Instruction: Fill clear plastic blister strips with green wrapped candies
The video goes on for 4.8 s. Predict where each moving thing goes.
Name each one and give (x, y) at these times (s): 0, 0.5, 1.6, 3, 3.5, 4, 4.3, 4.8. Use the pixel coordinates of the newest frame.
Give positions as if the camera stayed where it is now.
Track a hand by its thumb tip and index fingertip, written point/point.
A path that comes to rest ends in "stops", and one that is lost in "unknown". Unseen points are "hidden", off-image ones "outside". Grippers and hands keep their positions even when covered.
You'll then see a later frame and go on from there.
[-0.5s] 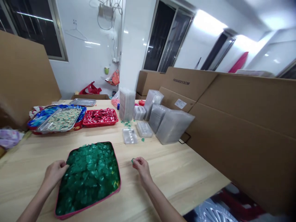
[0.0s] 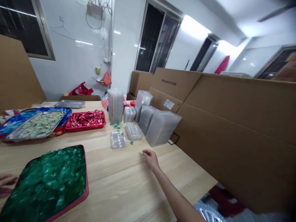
pink tray of green candies: (63, 185) (52, 181) stops
stack of clear blister strips: (118, 140) (118, 140) (120, 139) (119, 183) (111, 194) (100, 212) (100, 217) (101, 215)
green wrapped candy: (132, 142) (132, 142) (123, 136) (100, 156) stops
right hand: (143, 153)/(142, 151) (141, 143)/(139, 145) (132, 130)/(131, 131) (117, 212)/(116, 207) outside outside outside outside

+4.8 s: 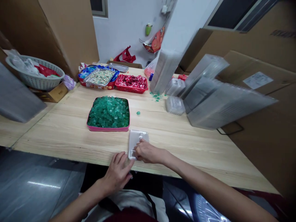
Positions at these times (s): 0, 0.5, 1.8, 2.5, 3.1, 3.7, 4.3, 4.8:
stack of clear blister strips: (138, 144) (138, 144) (135, 145) (101, 153) stops
clear blister strip: hidden hidden hidden (138, 152) (135, 155) (132, 153) stops
green wrapped candy: hidden hidden hidden (143, 143) (137, 142) stops
left hand: (128, 172)/(134, 161) (131, 177)/(137, 161) (153, 163)/(151, 151) (142, 168)/(143, 156) (138, 171)/(142, 163) (138, 168)/(141, 159) (119, 169)/(119, 157) (125, 138)/(126, 135)
right hand: (139, 157)/(139, 159) (139, 160)/(139, 161) (164, 154)/(163, 159) (145, 142)/(142, 139) (137, 140)/(136, 141) (138, 139)/(137, 142) (117, 123)/(113, 122) (125, 137)/(123, 134)

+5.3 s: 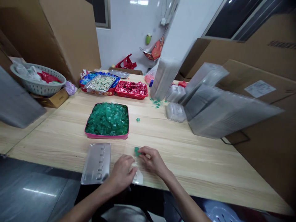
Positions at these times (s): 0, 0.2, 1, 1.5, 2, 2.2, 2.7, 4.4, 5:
green wrapped candy: hidden hidden (115, 133) (136, 153) (135, 151) (136, 150) (140, 157) (131, 155) (140, 161)
left hand: (136, 166)/(138, 163) (136, 175)/(136, 173) (114, 152)/(117, 150) (136, 152)/(135, 150) (137, 149)/(135, 150) (137, 150)/(135, 151) (141, 157)/(139, 157) (132, 155)/(129, 154) (141, 161)/(139, 158)
right hand: (139, 153)/(137, 153) (139, 157)/(134, 159) (117, 134)/(113, 133) (137, 156)/(138, 152) (135, 155)/(134, 151) (137, 153)/(137, 156) (154, 149)/(150, 151) (155, 108)/(155, 108) (141, 164)/(142, 157)

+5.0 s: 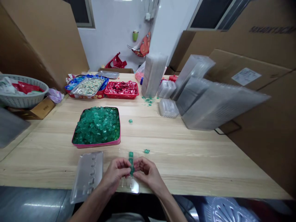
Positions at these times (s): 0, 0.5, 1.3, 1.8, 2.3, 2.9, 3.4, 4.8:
green wrapped candy: (132, 170) (131, 170) (130, 167) (131, 167) (128, 168) (131, 161) stops
green wrapped candy: (147, 151) (147, 151) (147, 151) (147, 151) (147, 151) (145, 152) (137, 164) (131, 165)
left hand: (133, 170)/(131, 166) (132, 173)/(131, 167) (129, 166)/(127, 163) (130, 167)/(129, 164) (127, 167)/(128, 166) (129, 167)/(132, 165) (140, 169)/(141, 162) (134, 170)/(130, 163)
right hand: (132, 174)/(134, 165) (131, 173)/(134, 169) (137, 166)/(138, 167) (133, 168)/(131, 165) (132, 169)/(126, 170) (148, 156)/(145, 154) (139, 166)/(143, 165) (140, 159)/(139, 157)

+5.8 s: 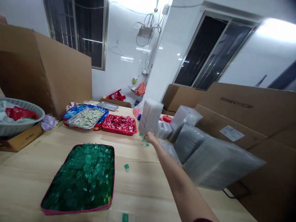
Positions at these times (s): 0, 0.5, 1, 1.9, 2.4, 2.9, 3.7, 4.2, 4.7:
clear blister strip: (122, 217) (122, 217) (122, 217) (122, 217) (122, 217) (122, 217) (122, 217) (122, 217) outside
green wrapped candy: hidden hidden hidden hidden hidden (110, 185) outside hidden hidden
right hand: (144, 132)/(145, 131) (145, 139)/(146, 138) (141, 148)/(143, 154) outside outside (108, 196)/(105, 192) outside outside outside

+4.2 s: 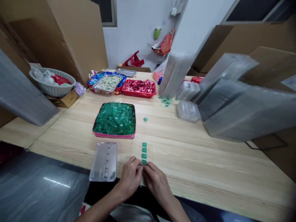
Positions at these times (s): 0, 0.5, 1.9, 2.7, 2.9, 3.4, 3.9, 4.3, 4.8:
clear blister strip: (142, 158) (145, 157) (199, 159) stops
clear blister strip: hidden hidden hidden (140, 163) (139, 156) (140, 160) stops
green wrapped candy: (144, 145) (147, 143) hidden (205, 150) stops
green wrapped candy: (144, 150) (147, 150) hidden (204, 155) stops
green wrapped candy: (144, 156) (147, 155) hidden (202, 159) stops
green wrapped candy: (144, 162) (147, 161) hidden (201, 163) stops
left hand: (138, 166)/(142, 170) (105, 154)/(107, 154) (86, 182)/(85, 171) (109, 148)/(113, 145) (117, 134)/(119, 135) (122, 134)/(126, 129) (143, 142)/(140, 140) (145, 141)/(144, 141) (141, 144)/(143, 141)
right hand: (145, 171)/(139, 172) (147, 163)/(144, 156) (101, 180)/(100, 183) (140, 174)/(137, 180) (138, 159)/(138, 165) (130, 130)/(127, 130) (142, 142)/(143, 140) (145, 141)/(146, 141) (147, 141)/(144, 142)

